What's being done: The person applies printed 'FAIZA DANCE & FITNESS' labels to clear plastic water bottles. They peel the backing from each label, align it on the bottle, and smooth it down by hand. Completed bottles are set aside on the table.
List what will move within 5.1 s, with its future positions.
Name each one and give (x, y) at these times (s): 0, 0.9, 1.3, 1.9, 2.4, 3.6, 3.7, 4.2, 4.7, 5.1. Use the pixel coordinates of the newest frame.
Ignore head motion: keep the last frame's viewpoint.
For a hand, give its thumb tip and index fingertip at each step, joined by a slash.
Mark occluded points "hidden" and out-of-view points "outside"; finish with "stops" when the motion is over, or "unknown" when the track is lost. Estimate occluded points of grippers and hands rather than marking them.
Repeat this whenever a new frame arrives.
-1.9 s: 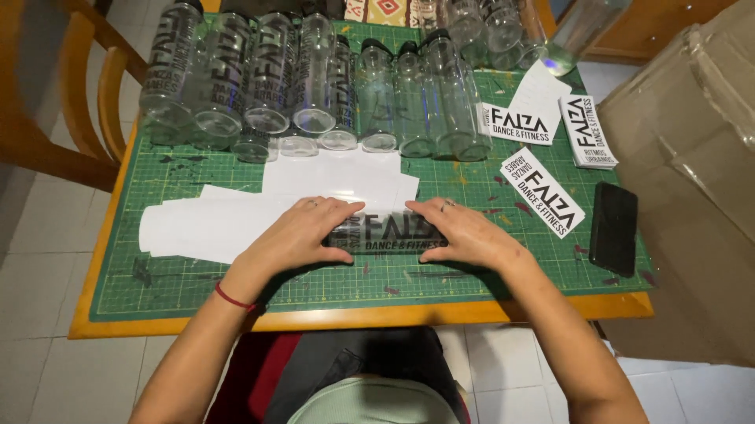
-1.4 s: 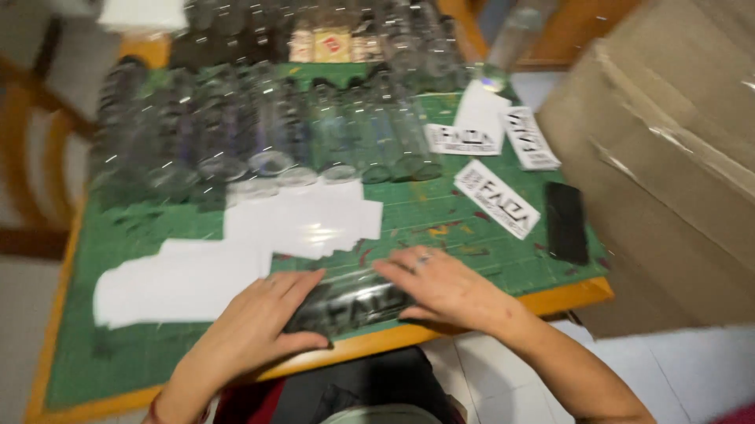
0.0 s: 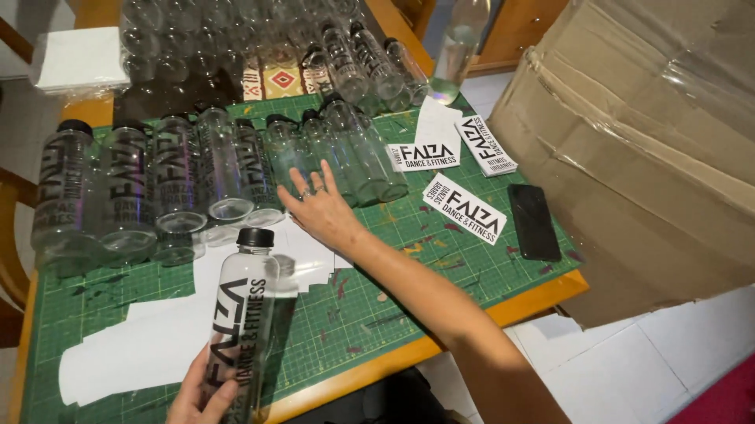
clear plastic bottle with black cap: (239, 327) (275, 197) (281, 151) (286, 149) (291, 165) stops
clear plastic bottle with black cap: (290, 159) (432, 199) (456, 268) (444, 292) (436, 283) (339, 313) (340, 313) (345, 317) (330, 304) (330, 304)
FAIZA Dance & Fitness label: (465, 208) (465, 208) (465, 208) (465, 208) (465, 208) (462, 203) (464, 203) (470, 211) (418, 287) (366, 307)
left hand: (236, 380)/(217, 338) (285, 233)/(243, 193) (304, 170)/(276, 144) (311, 164)/(289, 142) (342, 235)/(329, 222) (309, 346)/(313, 289) (306, 342)/(314, 295) (322, 344)/(321, 302) (349, 350)/(331, 305) (332, 340)/(342, 317)
right hand: (290, 214)/(280, 188) (438, 269)/(467, 232) (477, 346)/(504, 309) (469, 371)/(488, 328) (451, 376)/(478, 335) (461, 219)/(466, 215) (467, 222)/(467, 216) (497, 229)/(494, 213) (456, 307)/(449, 298) (377, 357)/(359, 333)

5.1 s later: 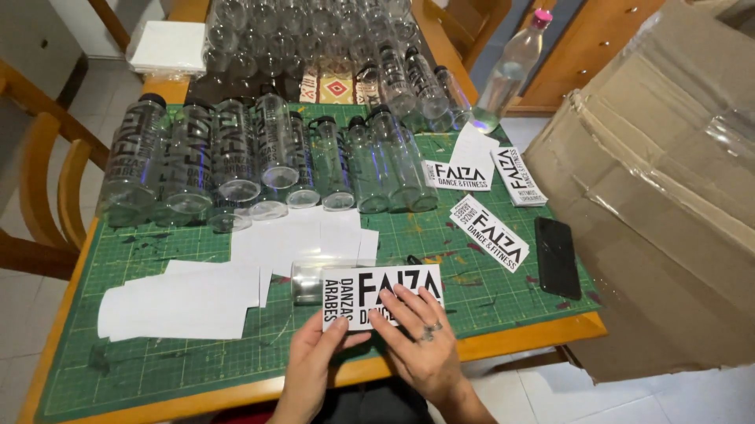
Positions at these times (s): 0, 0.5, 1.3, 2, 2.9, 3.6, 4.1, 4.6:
FAIZA Dance & Fitness label: (381, 296) (408, 312) (407, 316) (406, 312) (396, 307) (393, 292) (392, 302) (389, 308)
left hand: (344, 321)/(356, 303) (375, 350)/(396, 325) (387, 394)/(393, 325) (378, 400)/(394, 327) (377, 395)/(392, 327) (384, 337)/(397, 326) (388, 363)/(401, 333) (386, 391)/(393, 330)
right hand: (386, 340)/(372, 315) (389, 344)/(391, 330) (391, 346)/(393, 339) (395, 342)/(400, 337) (392, 333)/(395, 332) (392, 330)/(395, 326) (395, 337)/(398, 333) (390, 338)/(393, 336)

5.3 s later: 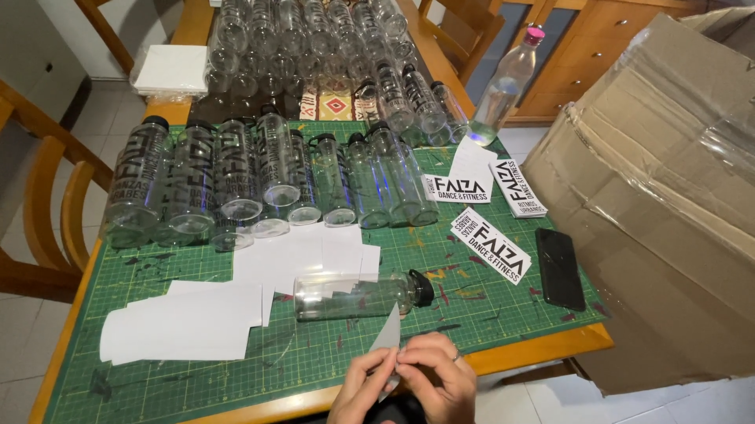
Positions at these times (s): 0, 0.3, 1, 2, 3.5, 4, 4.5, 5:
FAIZA Dance & Fitness label: (389, 333) (393, 333) (386, 336) (384, 357) (483, 334) (468, 343) (372, 357) (368, 372)
white label backing sheet: hidden hidden hidden (368, 371) (171, 317) (181, 324) stops
left hand: (394, 406)/(402, 353) (398, 405)/(404, 355) (392, 395)/(409, 365) (354, 382)/(353, 384) (127, 346)/(102, 325) (204, 345)/(190, 319) (366, 383)/(371, 346) (319, 389)/(330, 368)
right hand: (400, 360)/(400, 359) (404, 363)/(402, 359) (404, 368)/(401, 363) (411, 365)/(407, 368) (518, 344)/(505, 344) (499, 356)/(491, 355) (361, 407)/(357, 385) (416, 355)/(417, 356)

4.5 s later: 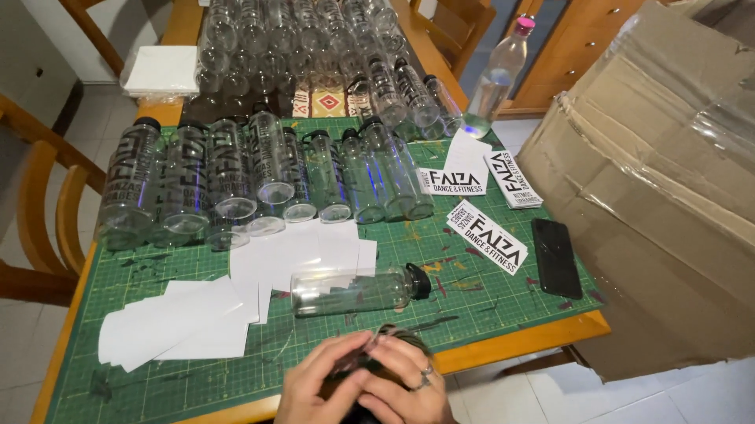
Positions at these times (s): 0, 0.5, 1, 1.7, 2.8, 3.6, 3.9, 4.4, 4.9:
FAIZA Dance & Fitness label: (370, 347) (367, 363) (363, 342) (358, 294) (359, 297) (351, 292) (334, 334) (354, 391) (385, 391)
left hand: (365, 373)/(368, 337) (319, 380)/(329, 359) (309, 347)/(308, 339) (307, 301)/(298, 305) (313, 326)/(314, 276) (311, 317)/(314, 272) (317, 312)/(312, 271) (315, 323)/(309, 264) (341, 388)/(335, 335)
right hand: (360, 396)/(356, 375) (415, 345)/(416, 346) (417, 330)/(415, 331) (397, 277)/(400, 275) (405, 288)/(401, 264) (395, 315)/(381, 298) (358, 368)/(354, 342) (405, 417)/(391, 398) outside

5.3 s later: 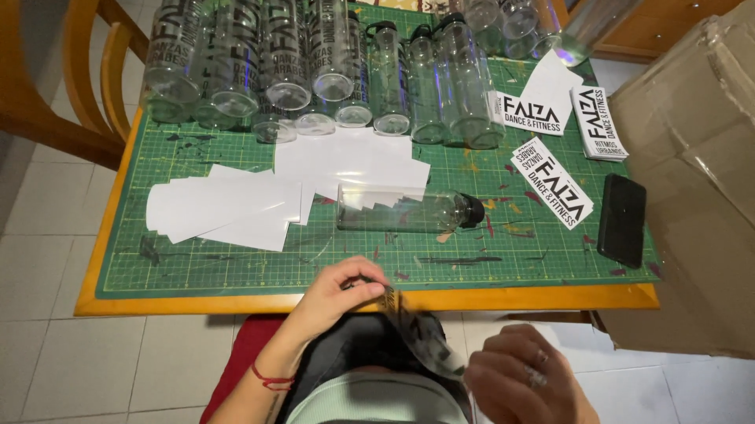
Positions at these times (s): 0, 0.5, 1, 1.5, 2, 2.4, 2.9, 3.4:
FAIZA Dance & Fitness label: (419, 333) (411, 255) (403, 214) (400, 209) stops
left hand: (382, 287)/(388, 286) (358, 237)/(361, 231) (346, 193)/(343, 198) (347, 185)/(340, 192) stops
right hand: (467, 371)/(497, 398) (468, 254)/(483, 218) (458, 210)/(466, 180) (453, 207)/(458, 178) (451, 203)/(453, 179) stops

